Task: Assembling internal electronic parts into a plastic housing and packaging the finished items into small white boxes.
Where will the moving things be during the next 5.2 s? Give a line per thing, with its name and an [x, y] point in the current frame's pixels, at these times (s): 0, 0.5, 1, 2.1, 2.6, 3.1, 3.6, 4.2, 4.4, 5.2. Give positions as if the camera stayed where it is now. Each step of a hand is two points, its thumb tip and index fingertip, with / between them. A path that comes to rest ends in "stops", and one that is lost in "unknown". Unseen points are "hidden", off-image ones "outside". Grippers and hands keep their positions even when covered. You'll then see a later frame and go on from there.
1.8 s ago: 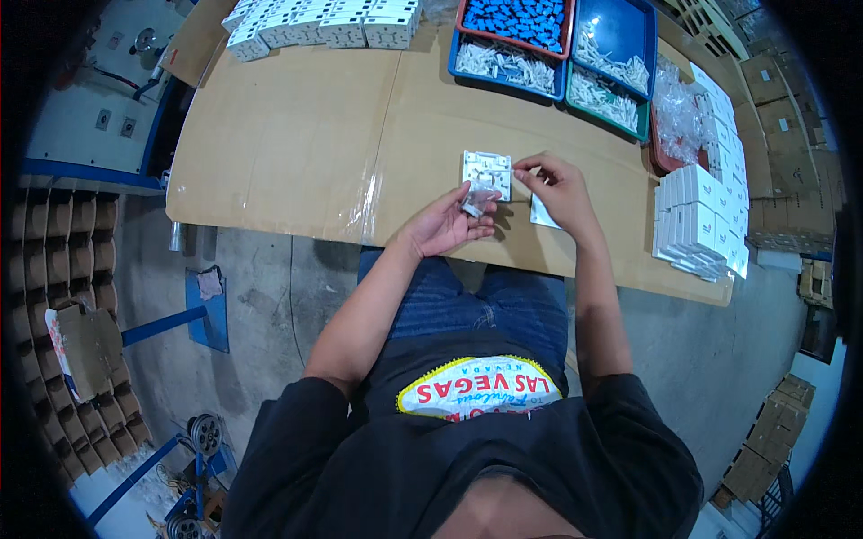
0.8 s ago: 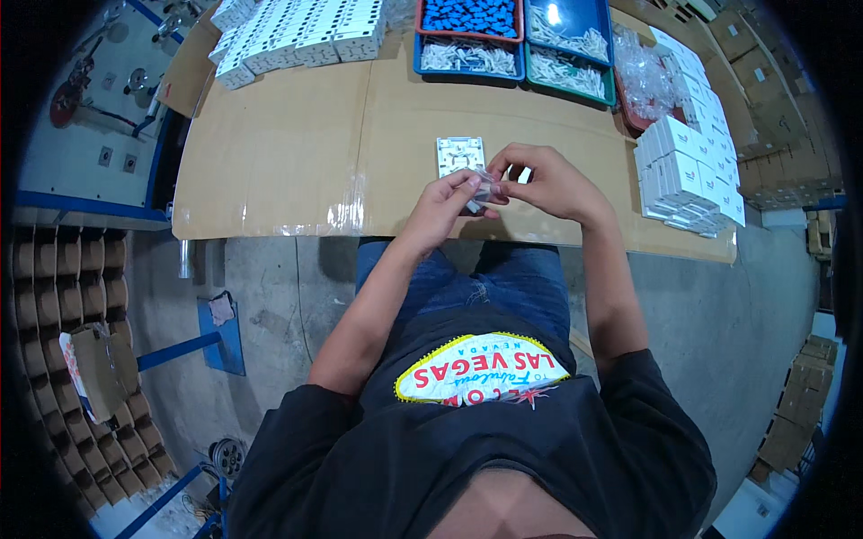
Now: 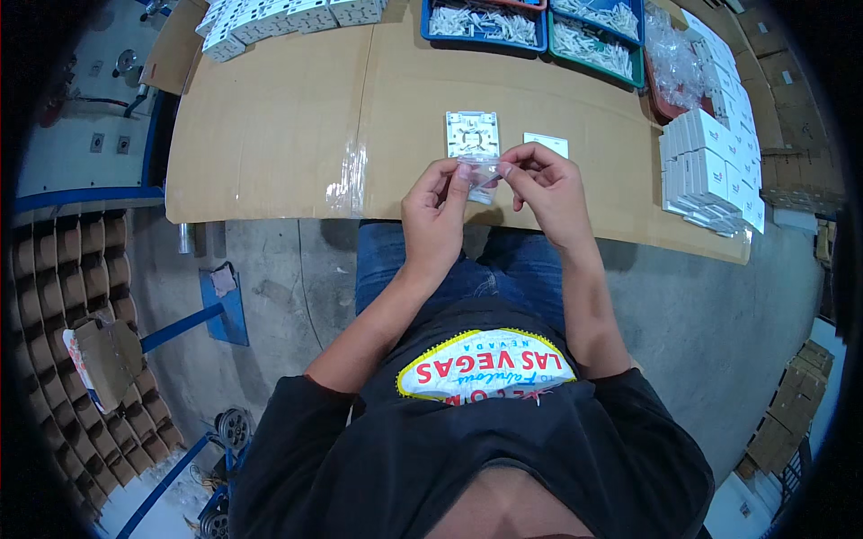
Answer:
small clear bag of parts: [480, 179] [479, 178] [477, 180] [478, 191] [479, 194] [479, 205] [474, 160] [474, 140] [475, 139] [480, 135]
left hand: [463, 169]/[474, 165] [462, 168]/[473, 163] [462, 167]/[472, 165] [463, 171]/[466, 164] [472, 175]/[471, 168] [472, 188]/[472, 175] [461, 159]/[466, 152] [464, 142]/[464, 136] stops
right hand: [502, 169]/[498, 163] [497, 166]/[496, 164] [493, 167]/[490, 164] [484, 174]/[482, 170] [483, 173]/[482, 172] [490, 190]/[485, 184] [491, 169]/[486, 160] [486, 142]/[484, 135] [491, 141]/[489, 136] [498, 143]/[499, 138]

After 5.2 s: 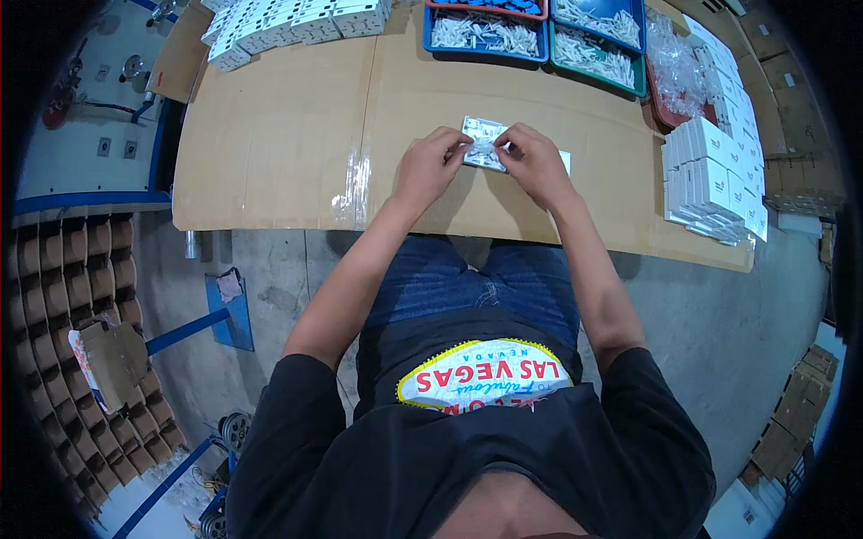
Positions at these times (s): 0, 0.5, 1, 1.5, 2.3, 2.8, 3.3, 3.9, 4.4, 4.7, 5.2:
white square plastic housing base: [485, 143] [483, 138] [488, 142] [492, 151] [498, 159] [501, 168] [501, 168] [501, 168] [497, 163] [495, 159] [487, 148]
small clear bag of parts: [483, 147] [485, 141] [487, 145] [488, 149] [490, 151] [501, 145] [501, 152] [506, 153] [511, 154] [500, 157] [489, 151]
left hand: [467, 151]/[470, 142] [474, 148]/[471, 138] [478, 147]/[474, 140] [477, 146]/[476, 140] [477, 158]/[481, 145] [485, 150]/[481, 137] [496, 152]/[495, 143] [494, 157]/[497, 147] [485, 138]/[481, 124] [474, 163]/[465, 154] [481, 159]/[478, 148]
right hand: [501, 155]/[502, 150] [504, 146]/[501, 138] [504, 150]/[502, 143] [507, 158]/[504, 154] [498, 149]/[501, 148] [518, 132]/[516, 131] [513, 151]/[512, 141] [506, 158]/[509, 142] [514, 152]/[511, 145] [515, 164]/[515, 156] [507, 161]/[504, 153]

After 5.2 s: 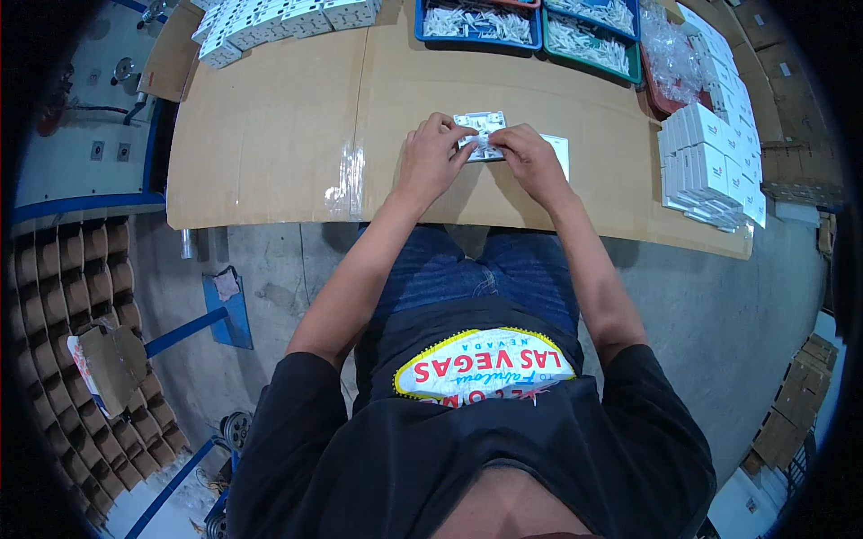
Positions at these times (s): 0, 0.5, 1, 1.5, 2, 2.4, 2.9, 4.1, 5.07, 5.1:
white square plastic housing base: [480, 136] [481, 135] [484, 134] [484, 136] [485, 137] [487, 136] [488, 137] [485, 173] [477, 173] [476, 174]
flat white square cover: [557, 155] [557, 155] [557, 155] [557, 155] [557, 155] [551, 156] [544, 156] [598, 145] [498, 173] [497, 174]
small clear bag of parts: [483, 139] [483, 139] [486, 138] [487, 139] [490, 141] [491, 140] [489, 138] [482, 170] hidden hidden
left hand: [474, 148]/[471, 136] [473, 143]/[472, 137] [471, 146]/[472, 141] [482, 161]/[477, 147] [486, 166]/[483, 147] [484, 167]/[479, 145] [483, 165]/[455, 116] [457, 148]/[507, 140] [462, 146]/[503, 152] [461, 146]/[503, 151]
right hand: [501, 149]/[498, 141] [496, 137]/[492, 129] [506, 144]/[500, 139] [506, 143]/[505, 137] [510, 135]/[505, 132] [524, 151]/[517, 145] [554, 176]/[573, 173] [637, 148]/[607, 113] [484, 201]/[491, 143] [483, 203]/[489, 146]

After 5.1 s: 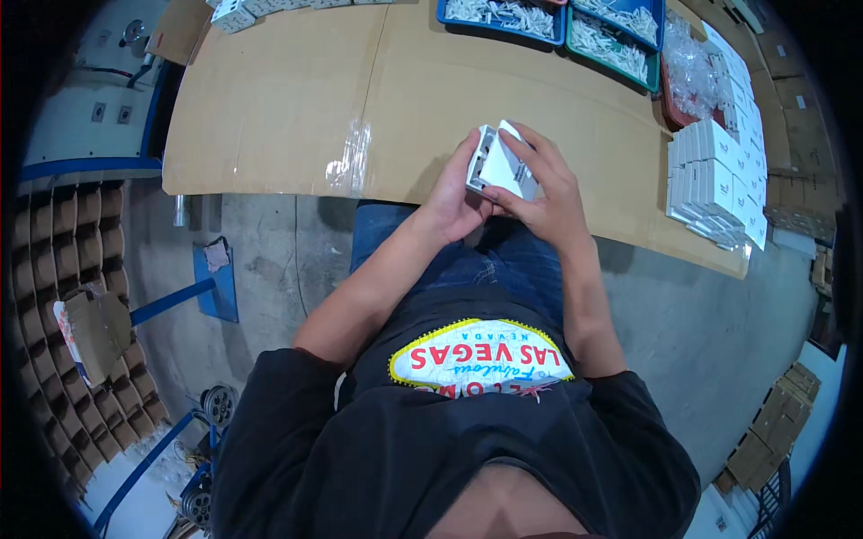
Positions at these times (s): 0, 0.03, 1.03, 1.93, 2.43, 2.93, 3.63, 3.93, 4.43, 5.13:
white square plastic housing base: [485, 160] [485, 161] [484, 163] [488, 165] [486, 156] [485, 170] [499, 177] [504, 180] stops
flat white square cover: [510, 162] [509, 162] [506, 168] [506, 169] [507, 161] [498, 165] [539, 130] [538, 135] [542, 140] [522, 141]
left hand: [473, 131]/[514, 142] [472, 131]/[514, 142] [476, 135]/[511, 145] [472, 138]/[508, 143] [479, 142]/[513, 147] [453, 130]/[504, 138] [448, 127]/[528, 151] [464, 127]/[530, 155] [501, 162]/[526, 157] [495, 162]/[527, 155]
right hand: [491, 189]/[504, 131] [490, 191]/[502, 134] [486, 201]/[492, 147] [484, 201]/[487, 149] [487, 194]/[491, 139] [500, 221]/[489, 151] [554, 117]/[513, 97] [558, 115]/[511, 101] [553, 117]/[513, 104] [530, 137]/[497, 121]

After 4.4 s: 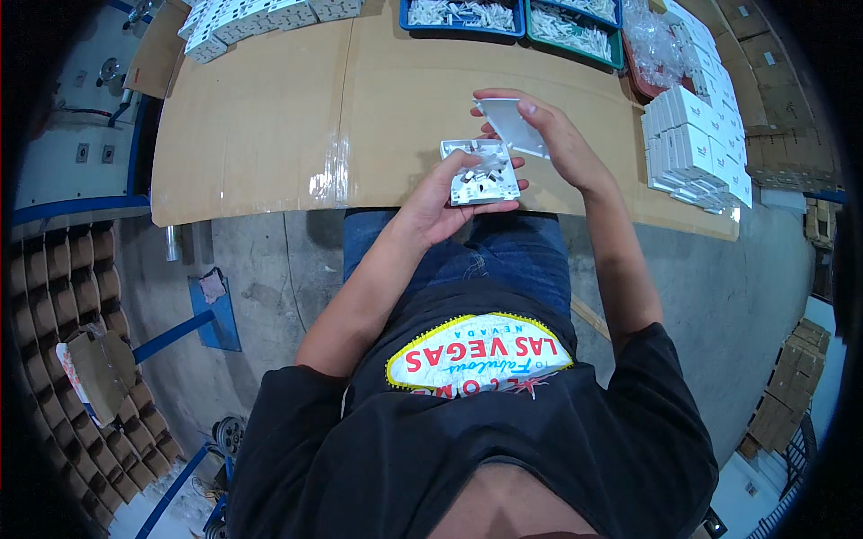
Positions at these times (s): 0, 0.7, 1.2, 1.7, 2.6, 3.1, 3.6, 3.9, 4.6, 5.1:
white square plastic housing base: [480, 172] [483, 173] [477, 175] [482, 173] [463, 180] [460, 181] [468, 176] [437, 147] [411, 152] [410, 154]
flat white square cover: [514, 127] [493, 131] [470, 133] [463, 136] [450, 162] [453, 173] [467, 140] [507, 143] stops
small clear bag of parts: [485, 159] [486, 161] [481, 161] [484, 159] [459, 173] [462, 168] [466, 164] [440, 143] [412, 151] [419, 146]
left hand: [477, 154]/[502, 147] [471, 154]/[502, 145] [458, 145]/[494, 149] [464, 144]/[497, 148] [421, 138]/[478, 143] [418, 139]/[477, 145] [428, 135]/[480, 146] [425, 134]/[423, 120] [424, 178]/[389, 134] [408, 152]/[403, 139]
right hand: [520, 102]/[482, 96] [501, 124]/[469, 115] [488, 135]/[461, 121] [484, 142]/[459, 126] [463, 170]/[446, 146] [461, 179]/[443, 151] [480, 136]/[458, 131] [518, 105]/[516, 114] [422, 151]/[423, 136] [440, 137]/[427, 134]

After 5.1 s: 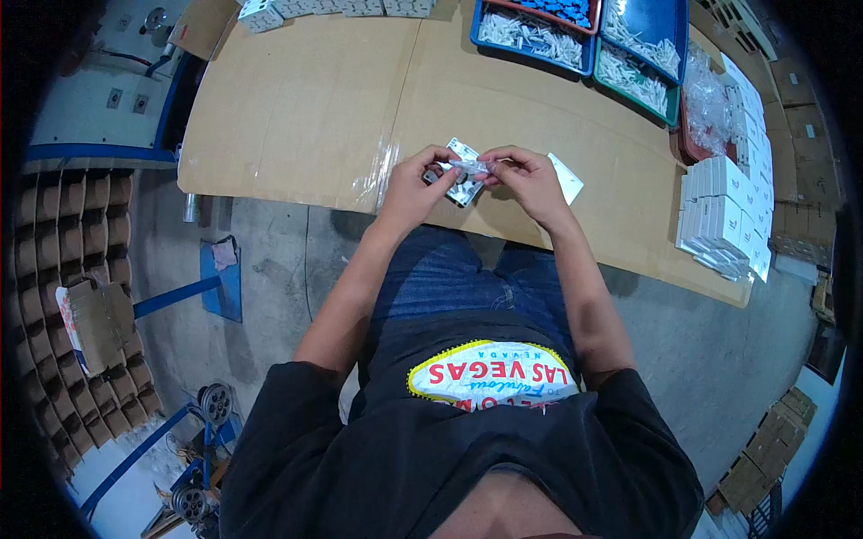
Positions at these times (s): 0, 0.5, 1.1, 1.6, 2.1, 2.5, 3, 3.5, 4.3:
white square plastic housing base: [458, 175] [458, 175] [459, 173] [458, 177] [458, 177] [477, 167] [483, 163] stops
left hand: [457, 171]/[454, 157] [450, 158]/[455, 153] [446, 174]/[449, 164] [441, 179]/[450, 168] [442, 203]/[446, 181] [464, 196]/[463, 165] [472, 195]/[450, 142] [473, 197]/[451, 145] [476, 197]/[457, 144]
right hand: [492, 164]/[479, 157] [483, 164]/[475, 158] [474, 189]/[470, 181] [471, 192]/[468, 184] [474, 197]/[476, 195] [500, 179]/[496, 173] [551, 148]/[547, 140] outside outside

